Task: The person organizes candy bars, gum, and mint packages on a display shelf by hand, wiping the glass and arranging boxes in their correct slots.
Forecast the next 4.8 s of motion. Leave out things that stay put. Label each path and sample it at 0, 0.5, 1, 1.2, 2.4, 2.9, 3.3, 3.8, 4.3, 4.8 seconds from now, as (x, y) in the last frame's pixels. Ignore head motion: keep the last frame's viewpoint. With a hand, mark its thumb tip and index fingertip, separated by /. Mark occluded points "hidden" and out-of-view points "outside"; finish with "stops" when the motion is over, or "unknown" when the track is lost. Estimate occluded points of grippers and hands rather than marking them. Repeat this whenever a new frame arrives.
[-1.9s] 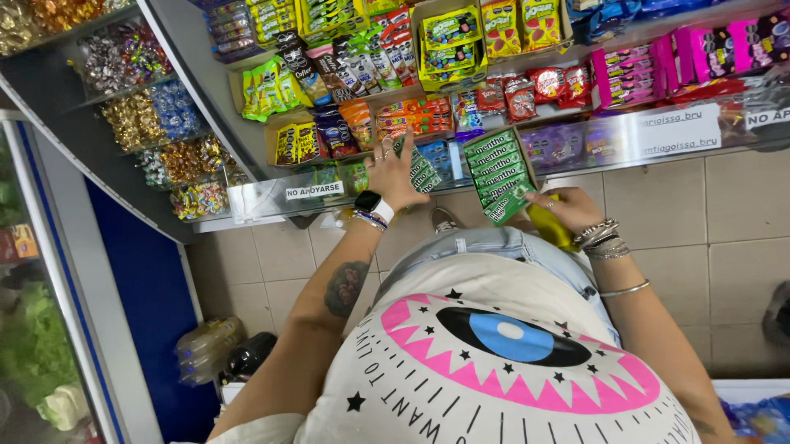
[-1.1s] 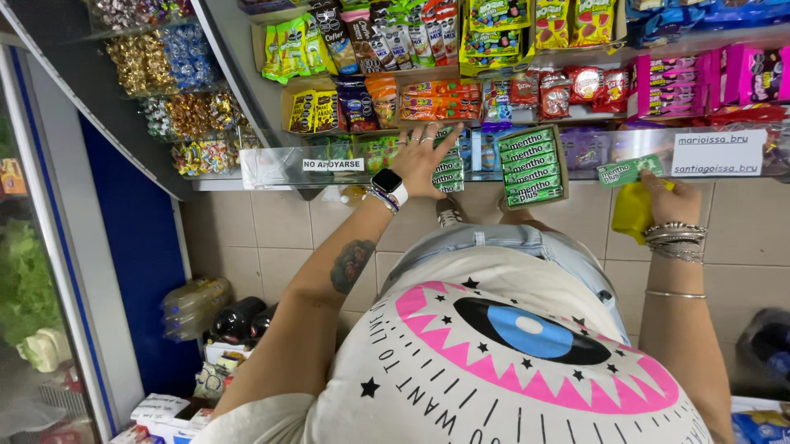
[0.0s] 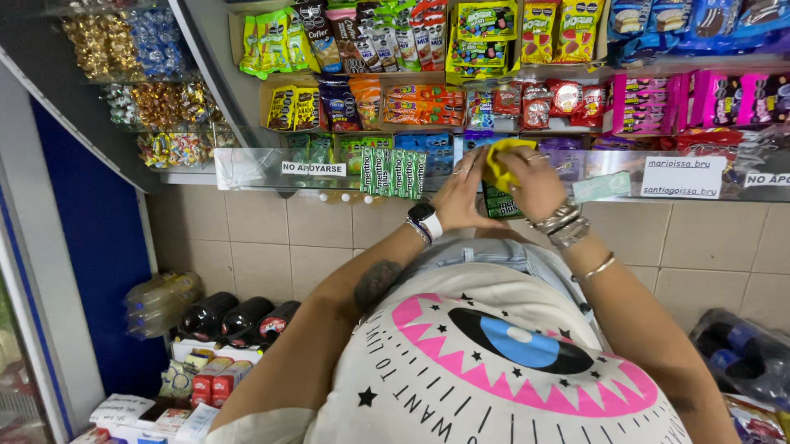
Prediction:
yellow cleaning cloth: (504, 163) (501, 173) (525, 193) (517, 216) (562, 204) (568, 238) (538, 229) (560, 208) (511, 190) (543, 159)
cardboard Mentho Plus box: (504, 197) (500, 203) (502, 191) (503, 191) (576, 361) (576, 361) (576, 361) (511, 240) (498, 188) (490, 194)
left hand: (504, 226)/(489, 148) (504, 233)/(491, 148) (502, 230)/(490, 148) (503, 230)/(490, 147) (536, 195)/(542, 175) (565, 197)/(582, 209) (543, 164)/(543, 168) (526, 195)/(528, 171) (499, 224)/(486, 143) (501, 229)/(486, 143)
right hand: (507, 180)/(497, 154) (508, 177)/(490, 165) (539, 199)/(537, 183) (530, 221)/(531, 205) (620, 213)/(610, 190) (563, 304)/(586, 241) (565, 249)/(581, 233) (568, 209)/(562, 188) (499, 227)/(495, 215) (517, 179)/(517, 159)

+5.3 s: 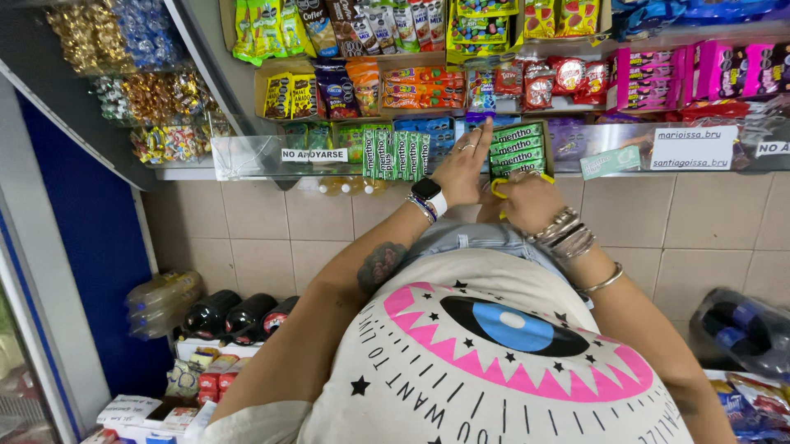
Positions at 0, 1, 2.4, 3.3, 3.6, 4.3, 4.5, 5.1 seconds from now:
yellow cleaning cloth: (504, 186) (543, 222) (534, 221) (580, 224) (616, 261) (685, 363) (626, 362) (759, 417)
cardboard Mentho Plus box: (518, 154) (549, 167) (523, 177) (570, 170) (641, 200) outside (733, 330) (733, 370)
pair of green mint packs: (516, 137) (534, 145) (524, 159) (469, 132) (475, 138) (473, 143) (458, 151) (458, 151)
bunch of green mint packs: (517, 162) (535, 172) (527, 175) (462, 153) (477, 145) (475, 147) (464, 152) (464, 152)
left hand: (487, 186)/(490, 120) (523, 197)/(531, 117) (523, 197)/(523, 134) (499, 137)/(455, 129) (489, 167)/(460, 111) (496, 157)/(471, 113) (544, 233)/(557, 214) (629, 251)/(685, 286)
right hand: (504, 203)/(496, 192) (531, 188)/(540, 193) (527, 197)/(539, 175) (579, 189)/(587, 176) (634, 237)/(640, 213) (740, 361)/(777, 380) (694, 357)/(695, 349) (751, 414)/outside

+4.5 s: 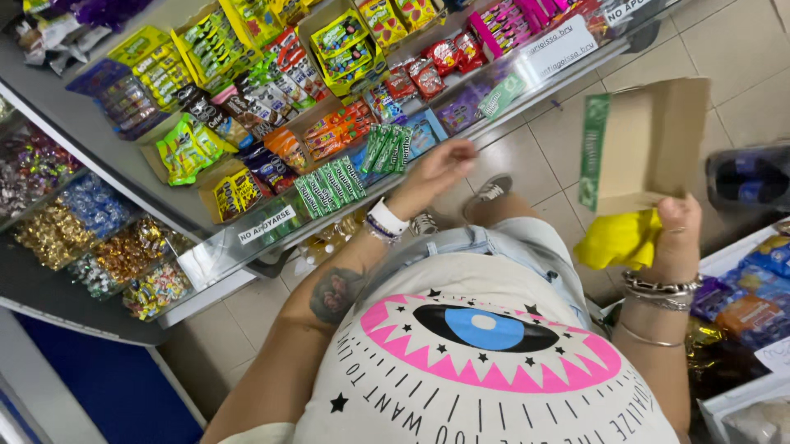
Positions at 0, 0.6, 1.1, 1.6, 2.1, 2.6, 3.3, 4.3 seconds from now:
yellow cleaning cloth: (617, 241) (700, 196) (712, 189) (667, 209) (664, 195) (635, 128) (515, 143) (613, 130)
cardboard Mentho Plus box: (644, 144) (590, 153) (672, 203) (729, 197) (693, 192) (576, 148) (479, 106) (467, 116)
pair of green mint packs: (375, 147) (375, 147) (375, 147) (375, 147) (375, 147) (375, 147) (398, 136) (478, 93)
left hand: (469, 166)/(474, 147) (534, 137)/(602, 140) (634, 161)/(669, 181) (718, 153)/(762, 133) (665, 165)/(693, 181) (553, 123)/(575, 128) (420, 139)/(404, 133) (499, 118)/(470, 79)
right hand: (664, 199)/(665, 194) (693, 198)/(767, 157) (716, 185)/(708, 172) (673, 236)/(674, 205) (680, 200)/(664, 183) (635, 124)/(644, 102) (515, 146)/(501, 130) (601, 98)/(568, 90)

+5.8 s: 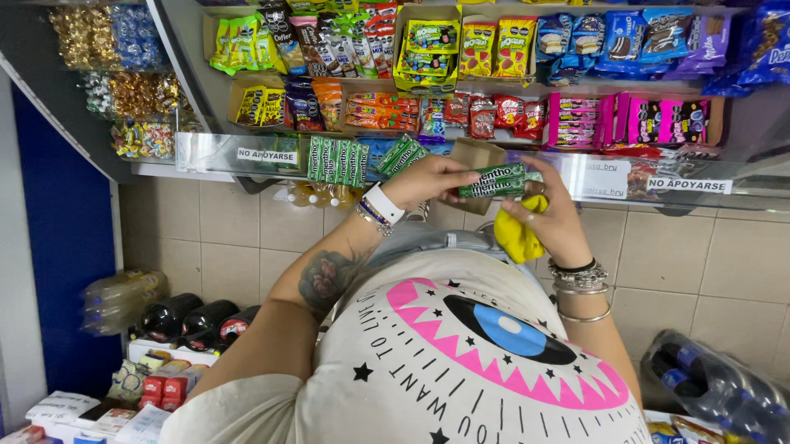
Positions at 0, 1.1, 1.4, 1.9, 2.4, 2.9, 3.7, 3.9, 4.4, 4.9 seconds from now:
yellow cleaning cloth: (520, 231) (520, 241) hidden hidden hidden hidden hidden hidden hidden (474, 179)
pair of green mint packs: (492, 183) (486, 173) (485, 173) (484, 159) stops
bunch of green mint packs: (401, 157) (401, 157) (401, 157) (401, 157) (417, 161) (467, 186) (476, 184) (476, 181) (475, 183) (456, 172)
left hand: (477, 178)/(477, 176) (467, 178)/(484, 156) (464, 189)/(484, 157) (471, 178)/(477, 136) (413, 182)/(402, 126) (445, 208)/(474, 158) (465, 205)/(480, 167) (464, 205)/(485, 162) (459, 200)/(481, 162) (447, 208)/(469, 134)
right hand: (503, 203)/(523, 152) (495, 222)/(500, 192) (476, 226)/(481, 211) (480, 218)/(485, 212) (471, 221)/(476, 209) (472, 213)/(483, 210) (477, 212)/(482, 195) (480, 212)/(482, 196) (478, 215)/(477, 205) (476, 178)/(483, 158)

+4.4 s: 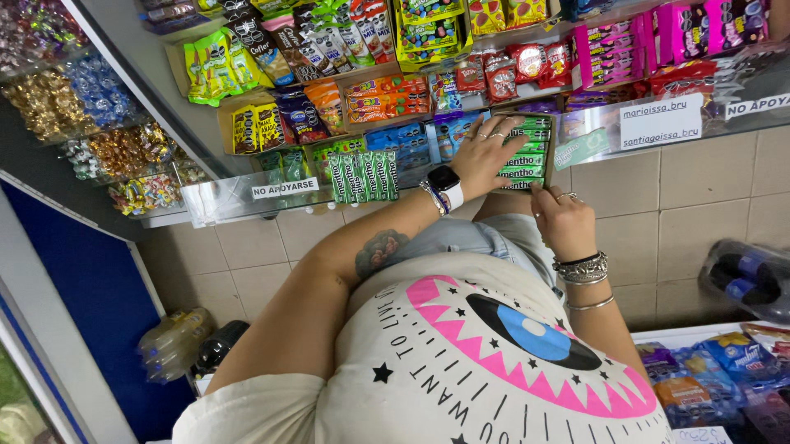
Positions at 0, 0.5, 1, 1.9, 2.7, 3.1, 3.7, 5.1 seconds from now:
yellow cleaning cloth: hidden (533, 166) (499, 163) (630, 174) (567, 194) (574, 204) (587, 220) (545, 190)
bunch of green mint packs: (380, 175) (380, 175) (380, 175) (380, 175) (387, 176) (389, 173) (471, 156) (519, 172)
left hand: (508, 184)/(527, 139) (499, 199)/(511, 113) (493, 199)/(509, 110) (414, 143)/(414, 107) (406, 206)/(400, 148) (408, 198)/(397, 142) (463, 184)/(492, 129) (517, 198)/(520, 165)
right hand: (536, 199)/(533, 188) (535, 164)/(542, 141) (497, 162)/(497, 141) (649, 162)/(638, 135) (599, 185)/(565, 151) (604, 195)/(573, 164) (617, 214)/(594, 183) (520, 193)/(547, 153)

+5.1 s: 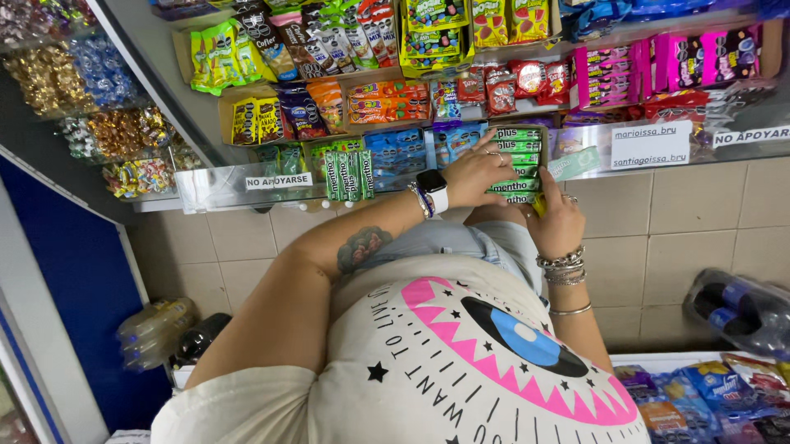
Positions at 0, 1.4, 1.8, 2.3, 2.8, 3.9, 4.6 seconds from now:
yellow cleaning cloth: (539, 205) (429, 173) (569, 228) (574, 274) (578, 264) (536, 144) (597, 231)
bunch of green mint packs: (349, 175) (361, 178) (451, 167) (515, 170) (510, 169) (500, 177) (516, 167)
left hand: (512, 211)/(516, 179) (370, 210)/(328, 175) (432, 199)/(435, 140) (495, 184)/(520, 128) (486, 182)/(508, 127) (482, 216)/(501, 128) (495, 209)/(503, 127)
right hand: (515, 205)/(543, 169) (416, 181)/(410, 155) (559, 217)/(568, 200) (564, 264)/(578, 251) (568, 254)/(589, 237) (530, 144)/(542, 119) (589, 212)/(572, 196)

